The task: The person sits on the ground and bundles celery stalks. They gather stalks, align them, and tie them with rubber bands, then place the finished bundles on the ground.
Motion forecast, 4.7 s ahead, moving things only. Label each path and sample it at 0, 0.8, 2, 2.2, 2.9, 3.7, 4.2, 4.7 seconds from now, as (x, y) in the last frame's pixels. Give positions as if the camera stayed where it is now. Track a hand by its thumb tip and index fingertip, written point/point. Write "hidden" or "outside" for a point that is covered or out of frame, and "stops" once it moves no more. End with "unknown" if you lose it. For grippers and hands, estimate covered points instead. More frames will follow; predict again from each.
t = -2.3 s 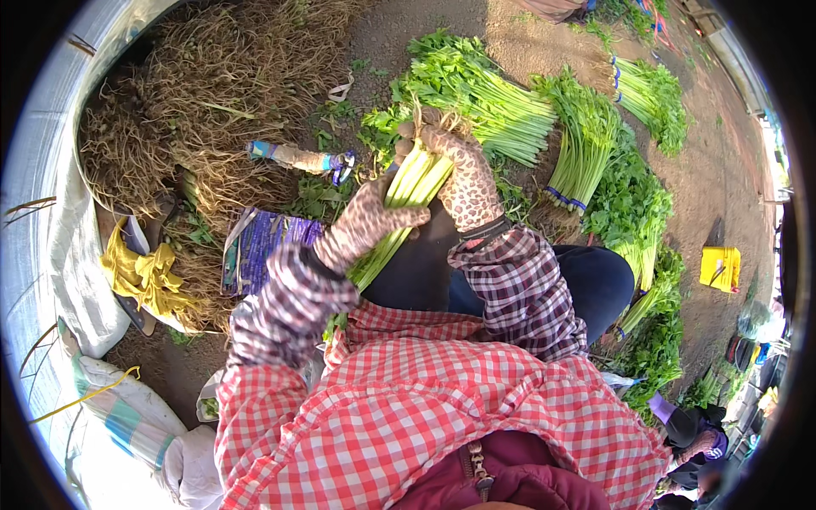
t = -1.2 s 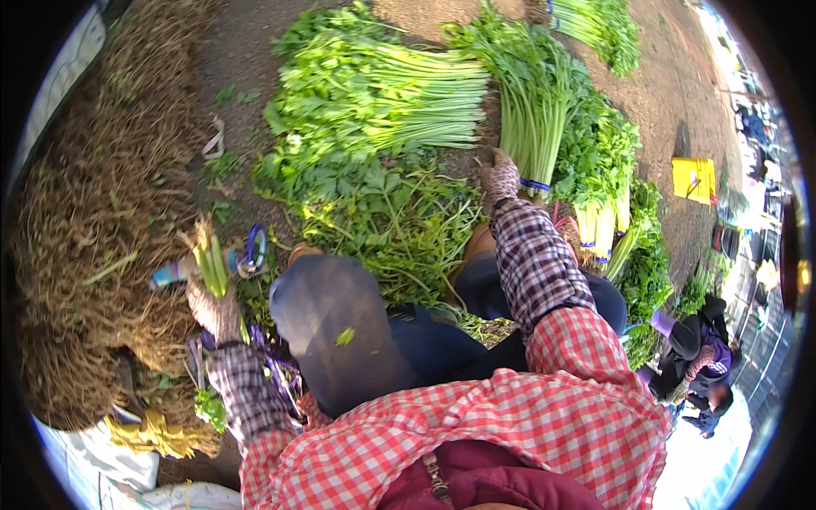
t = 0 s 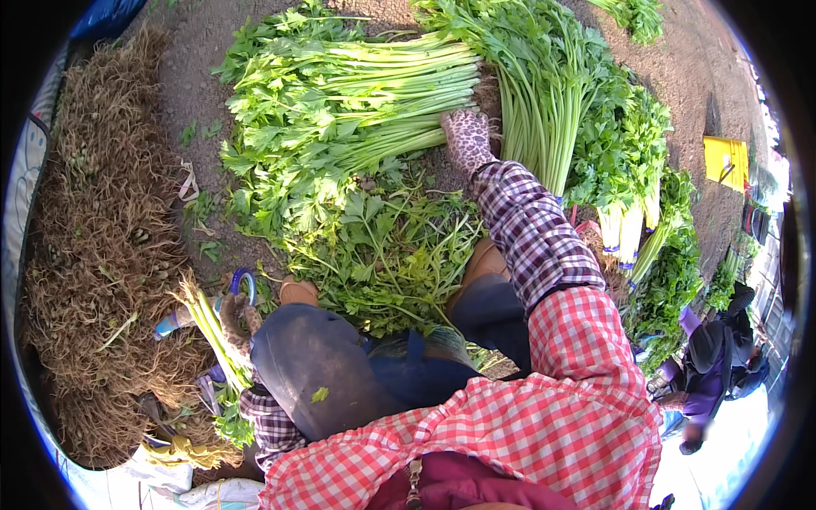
large leafy celery bunch: (363, 143) (355, 146) (338, 155) (335, 156) (217, 174) (267, 490) (391, 506) (530, 501)
left hand: (246, 310)/(226, 296) (245, 304)/(226, 289) (251, 309)/(238, 296) (252, 305)/(245, 292) (211, 385)/(204, 343) (238, 493)/(259, 478) outside/(243, 503) outside
right hand: (454, 134)/(448, 116) (444, 139)/(433, 116) (433, 177)/(427, 161) (425, 190)/(424, 166) (431, 305)/(412, 229) (397, 494)/(363, 456) (447, 476)/(415, 450) (507, 445)/(486, 402)

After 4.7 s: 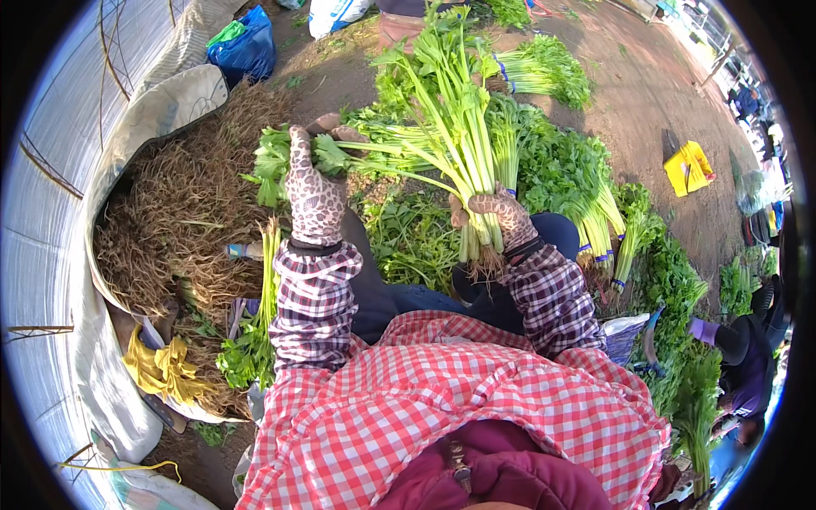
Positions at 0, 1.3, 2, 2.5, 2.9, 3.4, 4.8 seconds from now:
large leafy celery bunch: (459, 143) (364, 134) (337, 168) (280, 188) (236, 206) (248, 189) (278, 197)
left hand: (297, 133)/(333, 121) (336, 103)/(338, 85) (324, 141)/(331, 136) (272, 171)/(275, 165) (224, 193)/(226, 184) (259, 179)/(261, 168) (265, 179)/(271, 165)
right hand: (472, 206)/(454, 187) (485, 243)/(428, 209) (401, 219)/(398, 163) (479, 154)/(469, 158) (484, 173)/(485, 171) (324, 205)/(328, 194) (420, 168)/(412, 158)

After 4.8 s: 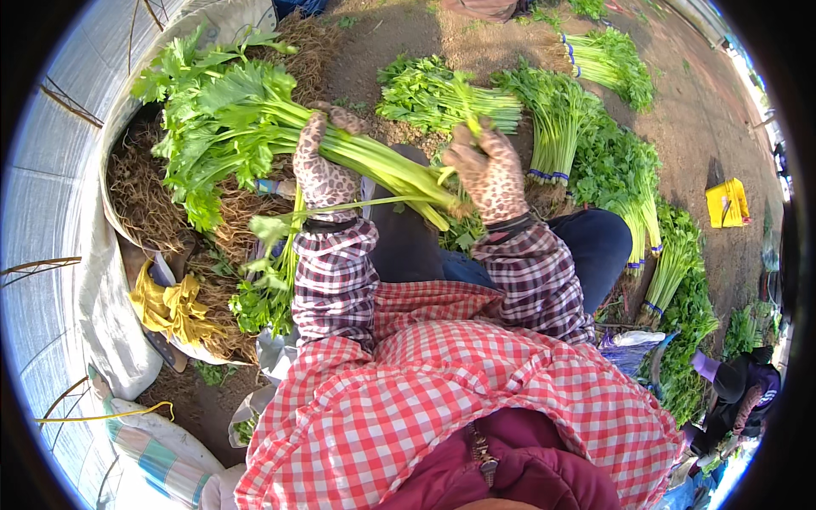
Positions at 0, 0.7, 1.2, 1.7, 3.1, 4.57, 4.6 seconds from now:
large leafy celery bunch: (325, 140) (356, 101) (360, 128) (360, 127) (363, 146) (361, 162) (365, 160)
left hand: (313, 118)/(322, 105) (335, 83)/(364, 69) (366, 119)/(376, 106) (372, 129)/(377, 118) (367, 138)/(390, 124) (365, 151)/(379, 143) (370, 151)/(384, 142)
right hand: (483, 135)/(477, 124) (403, 197)/(396, 183) (425, 185)/(423, 164) (432, 162)/(425, 163) (418, 187)/(406, 196) (432, 161)/(430, 153) (424, 157)/(422, 148)

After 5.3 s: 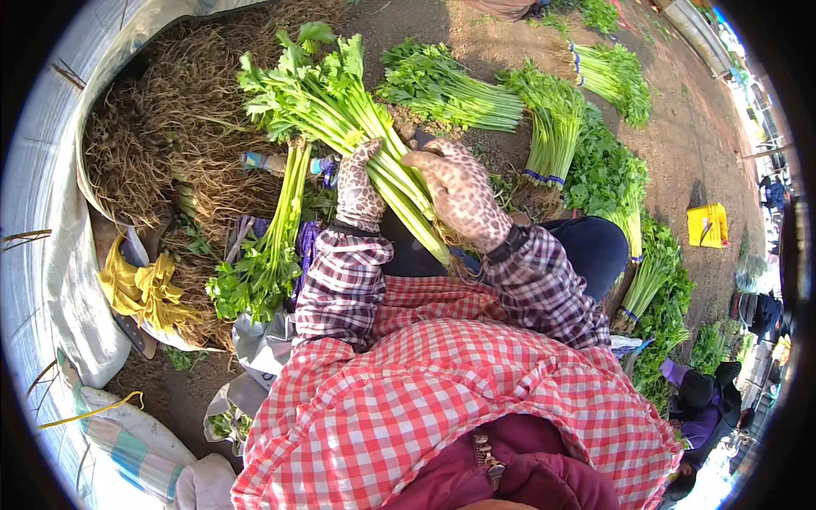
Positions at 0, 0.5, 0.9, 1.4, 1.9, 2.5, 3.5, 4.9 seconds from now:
large leafy celery bunch: (366, 147) (368, 151) (367, 152) (372, 142) (376, 132) (376, 130) (366, 98) (498, 137)
left hand: (374, 143)/(380, 130) (374, 152)/(377, 142) (372, 151)/(376, 130) (391, 148)/(399, 132) (407, 142)/(403, 126) (408, 137)/(405, 123) (368, 86)/(393, 86) (501, 151)/(496, 131)
right hand: (425, 174)/(410, 162) (413, 167)/(422, 150) (435, 153)/(437, 140) (440, 151)/(442, 144) (437, 152)/(442, 147) (435, 147)/(440, 121) (429, 204)/(453, 114) (498, 95)/(532, 63)

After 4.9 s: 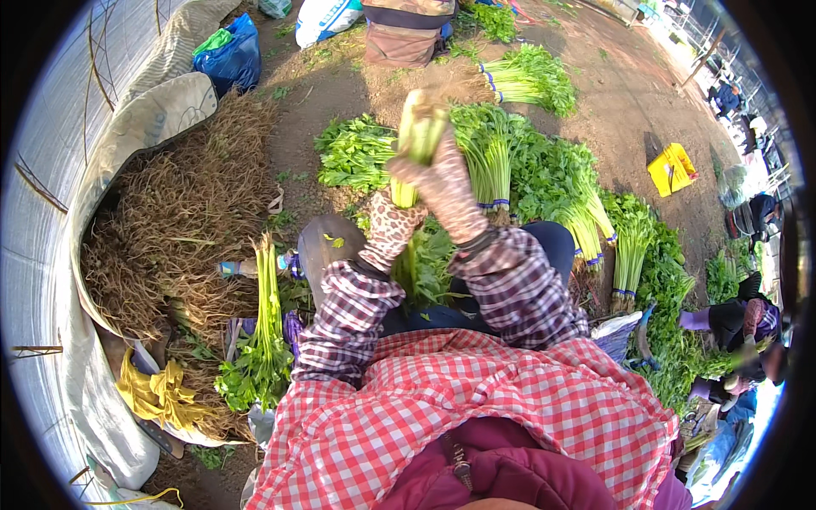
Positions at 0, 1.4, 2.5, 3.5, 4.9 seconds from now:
large leafy celery bunch: (413, 191) (400, 202) (412, 213) (421, 210) (408, 231)
left hand: (424, 201)/(416, 184) (416, 203)/(420, 187) (418, 203)/(431, 202) (434, 202)/(396, 168) (416, 231)/(437, 197)
right hand: (392, 159)/(417, 113) (458, 110)/(459, 100) (406, 165)/(404, 155) (407, 157)/(409, 148) (433, 110)/(435, 98)

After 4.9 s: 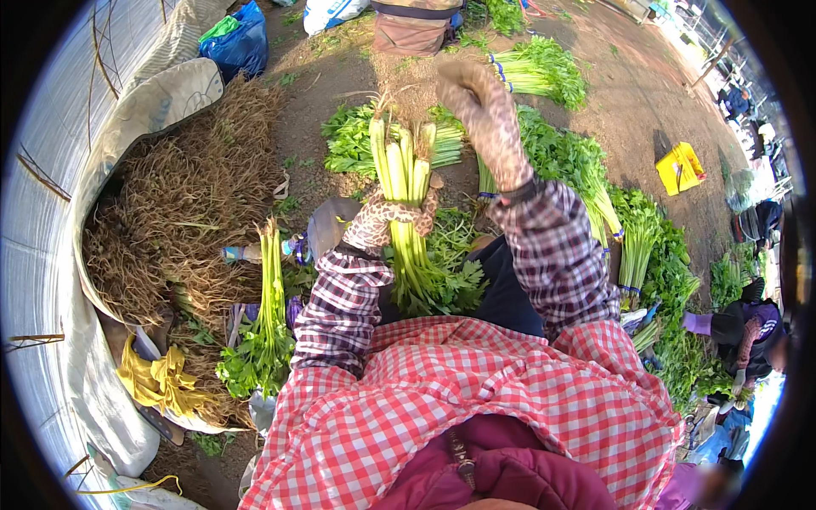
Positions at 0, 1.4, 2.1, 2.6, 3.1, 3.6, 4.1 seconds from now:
large leafy celery bunch: (407, 214) (419, 212) (424, 217) (421, 218) (133, 265) (260, 288) (266, 291)
left hand: (414, 214)/(437, 181) (432, 214)/(450, 190) (442, 213)/(451, 193) (439, 206)/(448, 192) (120, 202)/(111, 201) (274, 265)/(248, 270) (292, 272)/(254, 270)
right hand: (431, 89)/(434, 78) (406, 146)/(400, 127) (401, 132)/(405, 120) (391, 143)/(380, 122) (466, 150)/(458, 138) (448, 196)/(441, 186) (433, 218)/(426, 205)

